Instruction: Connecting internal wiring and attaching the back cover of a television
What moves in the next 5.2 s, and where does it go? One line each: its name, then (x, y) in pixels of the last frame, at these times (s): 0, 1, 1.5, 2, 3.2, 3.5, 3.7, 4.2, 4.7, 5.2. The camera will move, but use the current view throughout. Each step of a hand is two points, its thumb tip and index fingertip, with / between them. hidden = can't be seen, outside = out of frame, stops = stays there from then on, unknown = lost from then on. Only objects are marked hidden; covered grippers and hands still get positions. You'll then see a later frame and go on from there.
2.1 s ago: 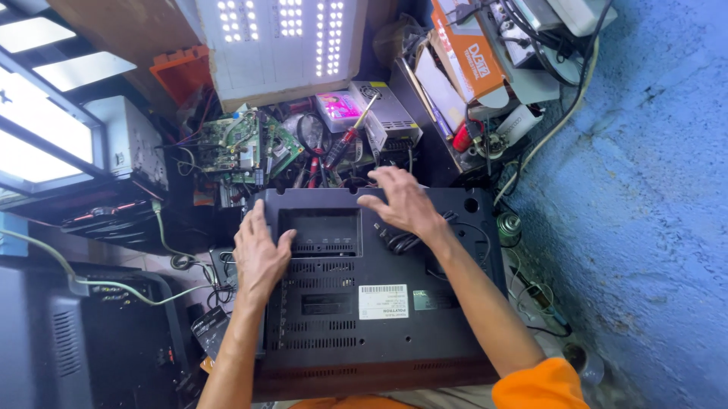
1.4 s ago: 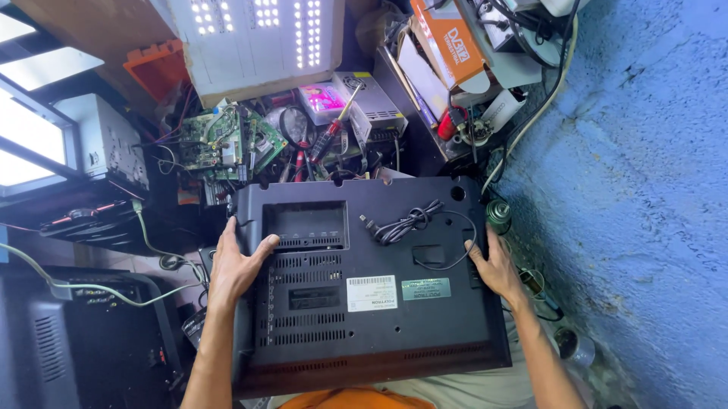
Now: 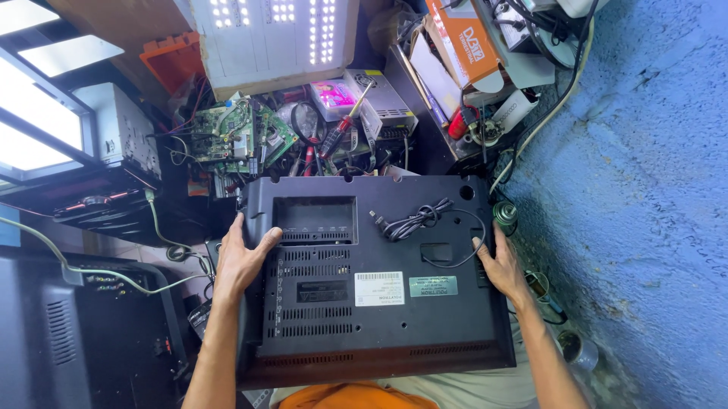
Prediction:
black television back cover: (373, 276) (373, 279) (370, 280) (369, 281) (369, 281) (368, 281) (370, 281) (368, 286) (369, 292) (371, 297)
left hand: (278, 226)/(241, 215) (276, 240)/(237, 232) (272, 239)/(235, 233) (271, 240)/(235, 235) (272, 237)/(235, 235) (271, 237)/(234, 235) (272, 237)/(236, 235) (272, 247)/(231, 239) (271, 266)/(229, 249) (268, 292)/(226, 267)
right hand: (474, 236)/(494, 219) (470, 234)/(491, 225) (470, 236)/(492, 228) (468, 238)/(487, 227) (468, 238)/(487, 232) (472, 237)/(490, 230) (471, 237)/(491, 229) (475, 249)/(491, 234) (488, 269)/(506, 250) (501, 292)/(515, 266)

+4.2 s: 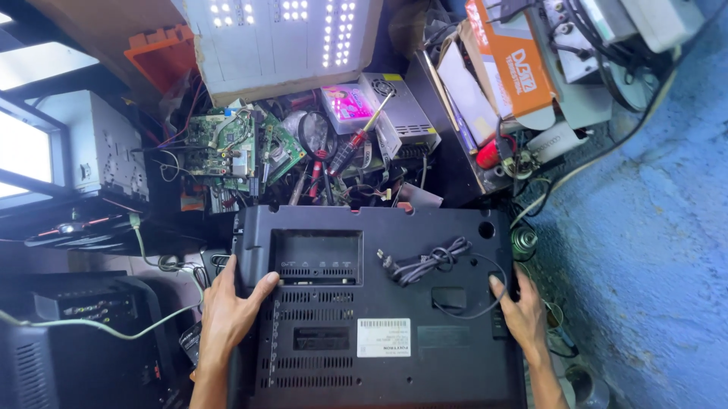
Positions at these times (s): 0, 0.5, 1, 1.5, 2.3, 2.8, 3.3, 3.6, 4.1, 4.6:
black television back cover: (377, 320) (376, 327) (378, 329) (379, 323) (379, 335) stops
left hand: (274, 278)/(229, 261) (272, 296)/(226, 272) (268, 322)/(223, 290) (266, 330)/(224, 292) (257, 330)/(218, 293) (261, 336)/(218, 301) (261, 332)/(220, 302) (262, 330)/(221, 302) (263, 323)/(225, 294) (264, 320)/(223, 293)
right hand: (494, 284)/(511, 265) (505, 304)/(525, 282) (516, 326)/(532, 297) (515, 327)/(530, 294) (523, 345)/(539, 310) (517, 336)/(534, 303) (507, 322)/(523, 291) (509, 320)/(527, 292) (507, 313)/(525, 290) (506, 315)/(526, 294)

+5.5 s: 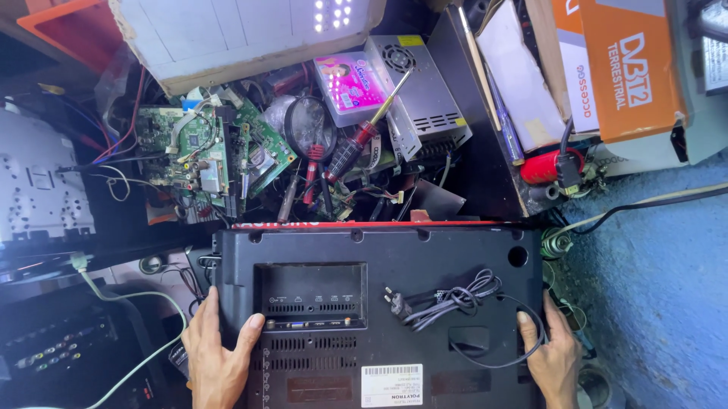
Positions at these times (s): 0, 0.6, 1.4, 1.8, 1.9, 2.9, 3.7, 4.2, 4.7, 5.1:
black television back cover: (381, 349) (382, 347) (380, 344) (381, 344) (380, 345) (380, 337) stops
left hand: (258, 321)/(213, 295) (258, 321)/(213, 295) (258, 317)/(211, 291) (256, 318)/(213, 292) (257, 316)/(213, 291) (211, 329)/(215, 315) (211, 301)/(215, 287) (213, 262)/(216, 244) (217, 210)/(223, 219) (216, 224)/(203, 223)
right hand: (522, 317)/(547, 297) (522, 315)/(543, 291) (519, 309)/(542, 287) (520, 311)/(541, 288) (521, 310)/(541, 287) (540, 333)/(541, 311) (543, 297)/(542, 287) (539, 267)/(542, 253) (527, 208)/(512, 209) (529, 208)/(512, 216)

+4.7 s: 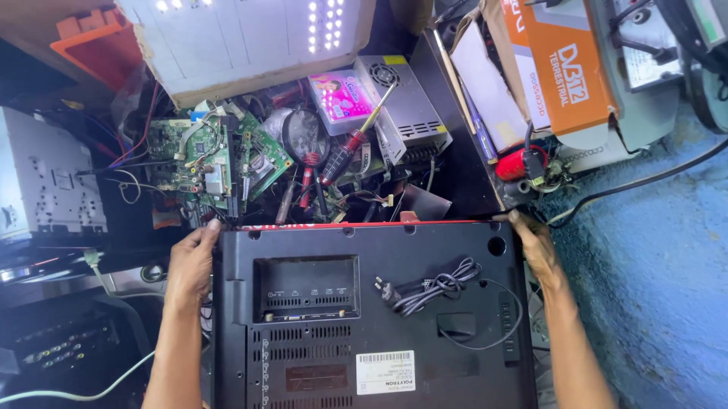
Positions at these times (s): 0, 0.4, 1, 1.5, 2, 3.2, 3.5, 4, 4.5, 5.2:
black television back cover: (374, 343) (374, 346) (375, 341) (373, 342) (371, 338) (375, 330) (366, 322) (372, 319) (370, 319) (368, 325)
left hand: (216, 224)/(221, 233) (216, 234)/(204, 233) (352, 274)/(337, 231) (347, 268)/(335, 237) (329, 247)/(302, 229) (385, 214)/(363, 219) (458, 212)/(423, 212) (474, 205)/(425, 213) (475, 209)/(421, 207) (330, 255)/(319, 212)
right hand: (508, 213)/(495, 215) (510, 213)/(496, 222) (381, 262)/(387, 214) (351, 264)/(375, 236) (347, 263)/(360, 234) (463, 212)/(455, 202) (501, 224)/(509, 215) (490, 222)/(508, 208) (489, 246)/(504, 229) (516, 355)/(524, 325)

